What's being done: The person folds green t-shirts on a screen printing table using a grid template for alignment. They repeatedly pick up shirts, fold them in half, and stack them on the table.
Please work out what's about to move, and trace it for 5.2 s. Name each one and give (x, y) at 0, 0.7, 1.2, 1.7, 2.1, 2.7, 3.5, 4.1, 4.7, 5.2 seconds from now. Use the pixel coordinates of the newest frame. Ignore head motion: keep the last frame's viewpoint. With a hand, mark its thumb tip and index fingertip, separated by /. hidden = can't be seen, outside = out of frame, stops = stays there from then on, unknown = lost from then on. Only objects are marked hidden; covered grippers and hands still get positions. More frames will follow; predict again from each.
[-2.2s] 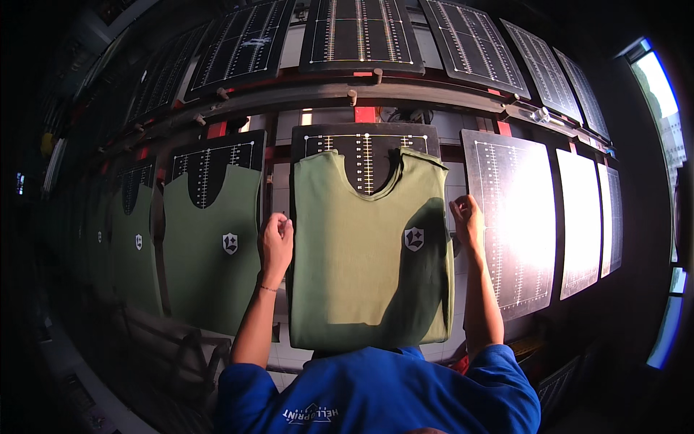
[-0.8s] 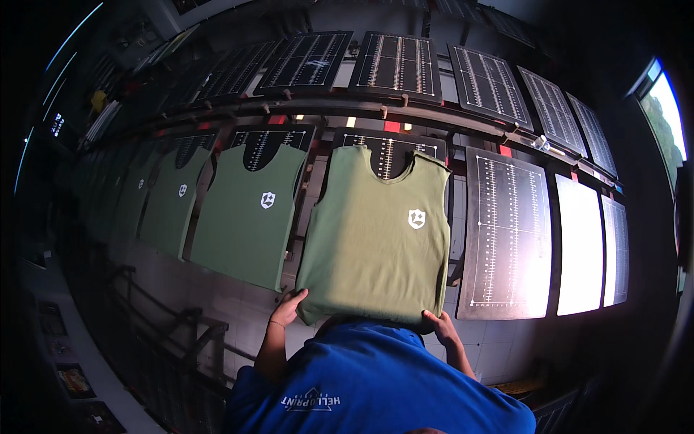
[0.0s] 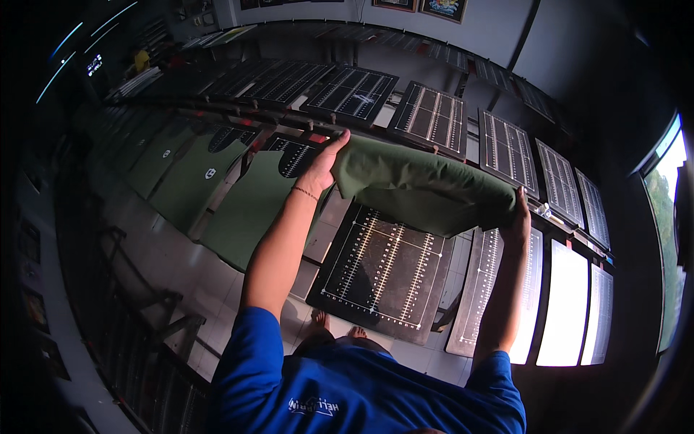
stack of green shirts: (423, 190) (232, 133) (200, 123) (249, 224) (261, 226) (262, 224) (177, 88) (151, 120) (181, 180) (189, 189)
left hand: (346, 130)/(355, 137) (173, 77)/(187, 81) (159, 88)/(169, 96) (207, 235)/(210, 239) (207, 253)/(212, 254) (204, 247)/(211, 251) (145, 75)/(157, 75) (137, 89)/(142, 92) (153, 194)/(158, 198) (154, 213)/(159, 217)
right hand: (521, 188)/(504, 186) (400, 70)/(406, 77) (304, 79)/(306, 88) (290, 282)/(291, 281) (295, 303)/(297, 301) (293, 300)/(293, 306) (253, 39)/(263, 42) (188, 79)/(195, 81) (198, 226)/(202, 227) (197, 251)/(201, 249)

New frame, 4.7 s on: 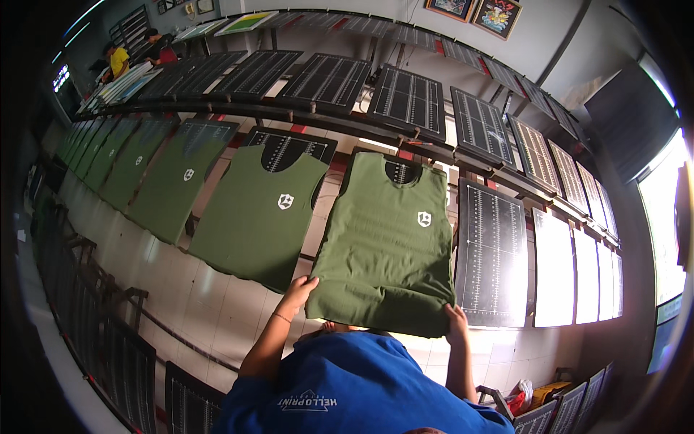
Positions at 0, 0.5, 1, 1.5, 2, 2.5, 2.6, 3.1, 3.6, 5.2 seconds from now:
stack of green shirts: (385, 250) (378, 255) (382, 250) (379, 255) (419, 145) (261, 78) (228, 102) (190, 106) (243, 215) (201, 108)
left hand: (316, 277)/(320, 279) (308, 301)/(312, 303) (311, 294)/(311, 285) (310, 301)/(311, 306) (321, 90)/(335, 100) (160, 38)/(181, 39) (151, 55)/(168, 58) (140, 81)/(153, 86) (191, 239)/(196, 243) (146, 98)/(160, 100)
right hand: (451, 304)/(446, 302) (436, 329)/(432, 324) (437, 312)/(443, 305) (430, 325)/(425, 330) (528, 154)/(513, 152) (484, 46)/(473, 49) (419, 43)/(421, 52) (306, 52)/(309, 65) (290, 281)/(292, 275) (324, 90)/(320, 93)

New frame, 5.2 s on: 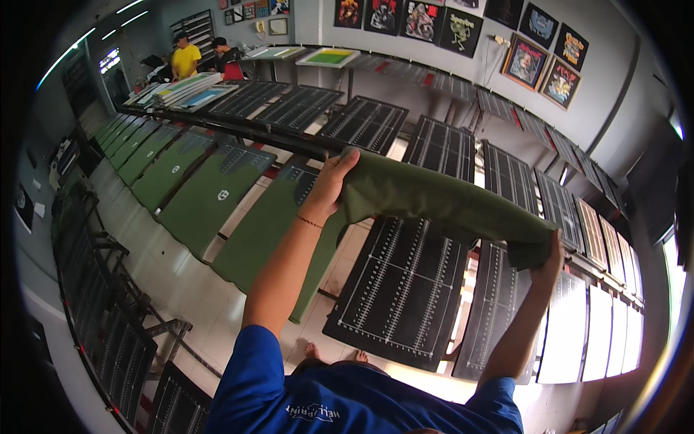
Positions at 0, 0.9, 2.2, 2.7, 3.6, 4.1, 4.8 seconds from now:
stack of green shirts: (445, 204) (242, 157) (276, 246) (264, 238) (167, 122) (154, 121) (191, 199)
left hand: (352, 152)/(367, 161) (198, 104)/(208, 113) (215, 263)/(225, 264) (210, 233)/(219, 237) (142, 94)/(148, 95) (137, 104)/(142, 108) (154, 212)/(159, 215)
right hand: (559, 230)/(546, 225) (353, 131)/(361, 137) (319, 309)/(330, 307) (317, 302)/(318, 299) (223, 88)/(239, 90) (183, 98)/(190, 102) (197, 255)/(203, 254)

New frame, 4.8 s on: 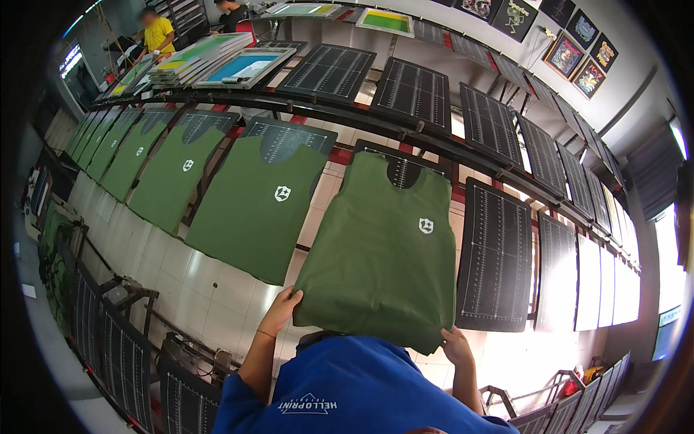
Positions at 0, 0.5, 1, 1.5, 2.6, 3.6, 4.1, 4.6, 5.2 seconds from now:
stack of green shirts: (382, 255) (381, 251) (382, 253) (394, 121) (182, 163) (248, 211) (226, 200) (151, 98) (110, 140)
left hand: (302, 292)/(309, 291) (313, 289)/(314, 283) (310, 283)/(312, 284) (268, 70)/(288, 79) (133, 150)/(144, 147) (192, 237)/(200, 233) (175, 200)/(185, 203) (114, 91)/(123, 87) (94, 102)/(99, 100)
right hand: (443, 329)/(438, 322) (433, 304)/(430, 299) (440, 313)/(435, 310) (566, 155)/(549, 149) (288, 172)/(307, 179) (292, 270)/(297, 269) (290, 241)/(291, 237) (231, 44)/(247, 44) (139, 92)/(145, 92)

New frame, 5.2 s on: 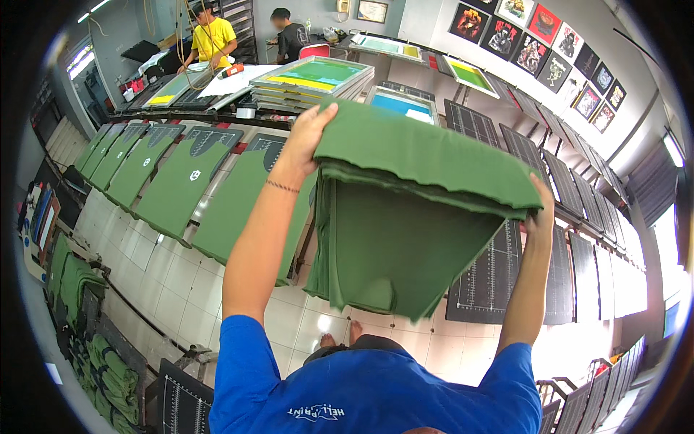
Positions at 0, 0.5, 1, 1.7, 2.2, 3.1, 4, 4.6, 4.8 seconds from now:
stack of green shirts: (412, 206) (387, 234) (371, 257) (372, 250) (373, 254) (307, 133) (187, 143) (242, 216) (253, 216)
left hand: (335, 103)/(347, 107) (306, 223)/(313, 217) (302, 298)/(303, 296) (306, 285)/(305, 289) (305, 289)/(309, 290) (214, 104)/(230, 100) (144, 117)/(157, 118) (190, 243)/(196, 245) (196, 253)/(201, 254)
right hand: (534, 175)/(526, 173) (484, 266)/(482, 260) (431, 326)/(427, 321) (424, 311)/(418, 313) (425, 314)/(421, 314) (517, 150)/(497, 139) (288, 118)/(291, 127) (287, 277)/(289, 273) (292, 287)/(296, 288)

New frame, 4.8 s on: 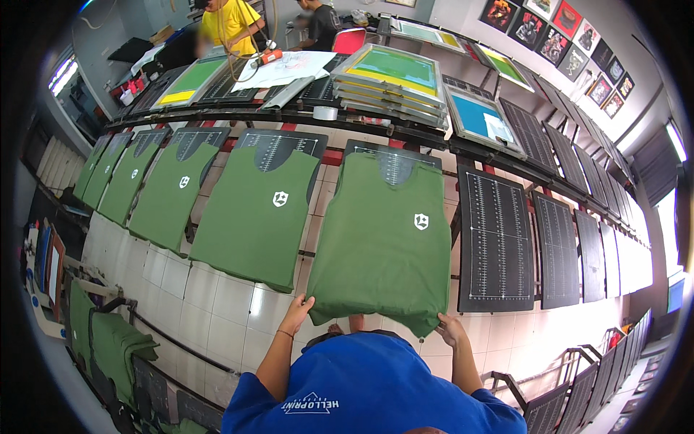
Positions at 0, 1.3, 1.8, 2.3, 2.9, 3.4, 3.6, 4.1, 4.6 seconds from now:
stack of green shirts: (382, 244) (323, 133) (201, 181) (196, 186) (245, 220) (252, 213) (258, 219) (231, 203) (126, 130)
left hand: (314, 298)/(315, 295) (193, 101)/(220, 101) (147, 121)/(158, 125) (143, 176)/(156, 175) (192, 263)/(197, 264) (192, 248)/(193, 240) (200, 251)/(208, 253) (178, 220)/(188, 226) (94, 120)/(103, 118)
right hand: (441, 312)/(436, 309) (554, 142)/(534, 130) (338, 125)/(338, 126) (296, 216)/(308, 210) (291, 296)/(294, 291) (314, 275)/(321, 271) (304, 276)/(304, 278) (291, 240)/(298, 239) (182, 84)/(205, 78)

